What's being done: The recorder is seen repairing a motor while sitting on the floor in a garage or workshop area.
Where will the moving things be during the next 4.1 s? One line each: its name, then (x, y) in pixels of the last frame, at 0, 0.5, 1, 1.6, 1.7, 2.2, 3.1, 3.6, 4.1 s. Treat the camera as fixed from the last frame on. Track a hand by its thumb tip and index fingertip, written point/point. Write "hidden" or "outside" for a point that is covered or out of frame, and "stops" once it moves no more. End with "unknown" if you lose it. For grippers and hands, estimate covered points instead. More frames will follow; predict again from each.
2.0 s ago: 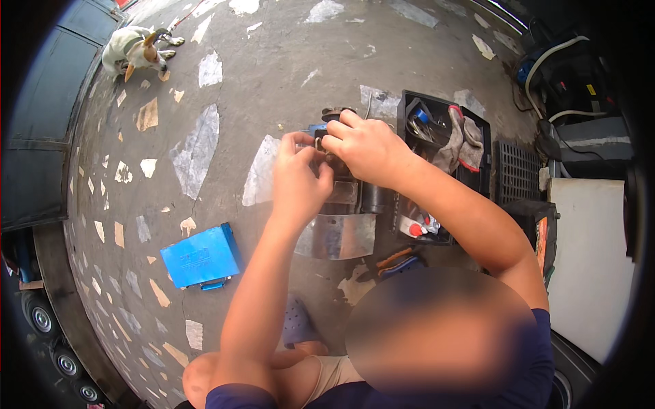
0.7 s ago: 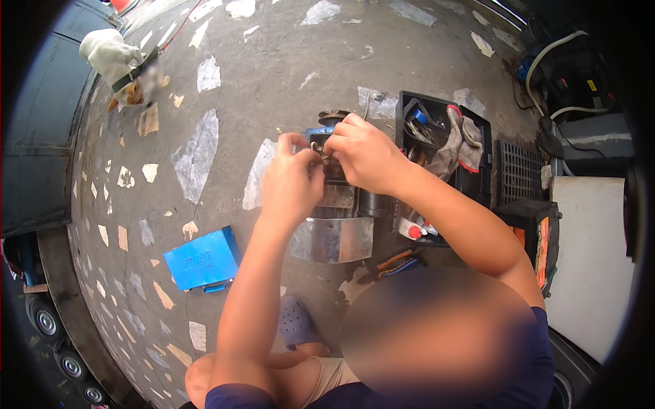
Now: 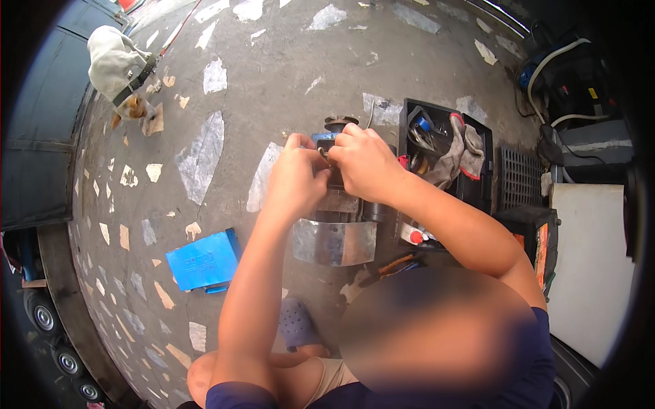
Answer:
left hand: (325, 173)/(323, 165) (333, 168)/(333, 158) (337, 166)/(335, 158) (336, 167)/(333, 159) (337, 167)/(335, 159) (338, 168)/(335, 164) (336, 169)/(340, 158) (333, 166)/(332, 158) (334, 169)/(334, 158)
right hand: (345, 166)/(338, 163) (350, 161)/(341, 150) (358, 164)/(353, 152) (349, 167)/(351, 162) (352, 169)/(355, 164) stops

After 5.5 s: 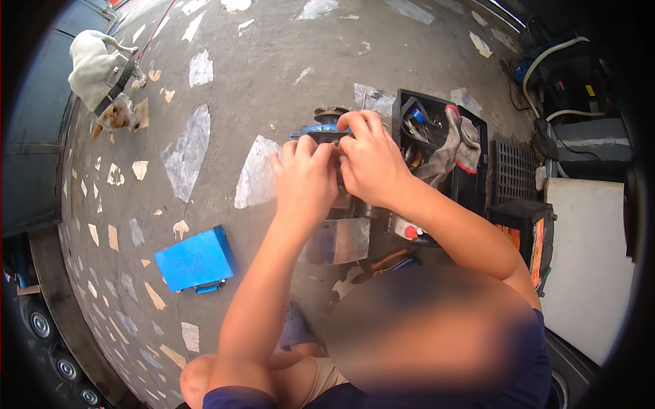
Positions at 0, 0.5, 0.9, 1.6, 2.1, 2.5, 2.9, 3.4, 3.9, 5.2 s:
right hand: (343, 160)/(344, 152) (344, 161)/(344, 156) (344, 160)/(346, 153) (345, 160)/(347, 154) (349, 164)/(347, 152) (345, 166)/(341, 149) (342, 160)/(334, 149) (343, 161)/(340, 152) (363, 144)/(339, 134) (356, 162)/(353, 139)

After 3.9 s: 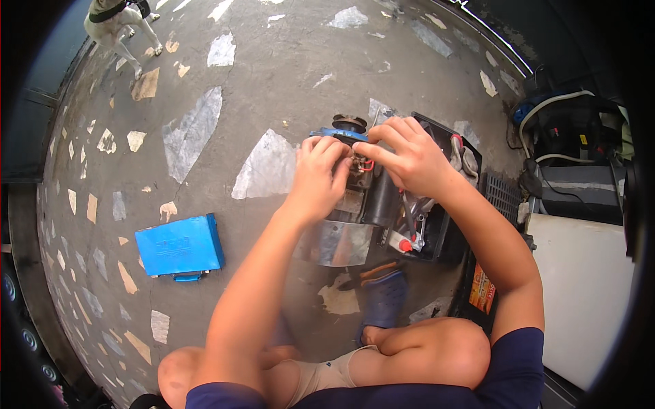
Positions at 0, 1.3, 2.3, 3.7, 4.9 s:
right hand: (381, 155)/(362, 142) (370, 171)/(370, 150) (363, 159)/(366, 152) (354, 167)/(348, 155) (362, 164)/(357, 156)

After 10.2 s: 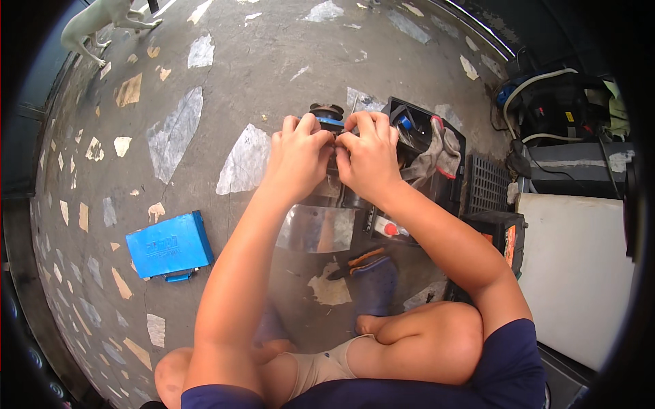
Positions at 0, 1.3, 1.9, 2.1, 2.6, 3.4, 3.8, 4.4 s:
left hand: (327, 150)/(329, 142) (326, 150)/(326, 142) (325, 149)/(327, 141) (324, 148)/(328, 142) (317, 152)/(317, 144) (307, 137)/(318, 129) (291, 133)/(309, 133) (312, 155)/(318, 142)
right hand: (341, 152)/(343, 145) (339, 150)/(340, 143) (338, 149)/(338, 140) (380, 147)/(379, 137) (418, 237)/(417, 235) (364, 349)/(380, 344) (394, 342)/(398, 341) (349, 271)/(346, 264)

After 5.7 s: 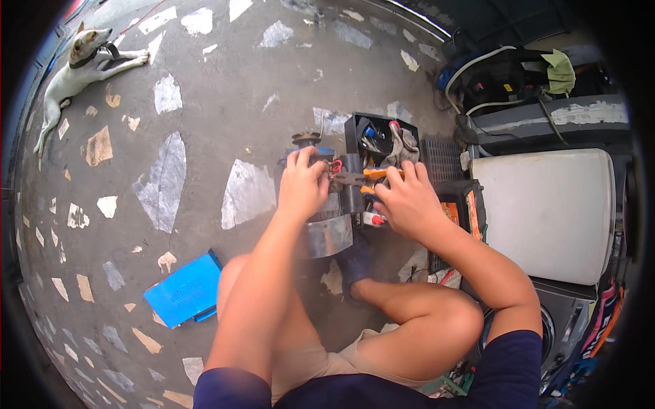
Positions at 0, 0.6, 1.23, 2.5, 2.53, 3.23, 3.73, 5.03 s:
orange and blue handled pliers: (360, 179) (355, 179) (360, 185) (358, 197) (357, 196) (361, 195) (394, 236) (369, 280)
left hand: (324, 174)/(325, 168) (321, 176)/(323, 169) (322, 176)/(324, 169) (317, 174)/(322, 169) (317, 174)/(322, 169) (320, 178)/(321, 168) (316, 174)/(312, 171) (301, 174)/(310, 167)
right hand: (380, 205)/(388, 192) (370, 201)/(377, 190) (369, 212)/(378, 203) (368, 185)/(374, 207) (368, 186)/(373, 208) (367, 220)/(378, 214) (401, 260)/(407, 255) (365, 298)/(372, 282)

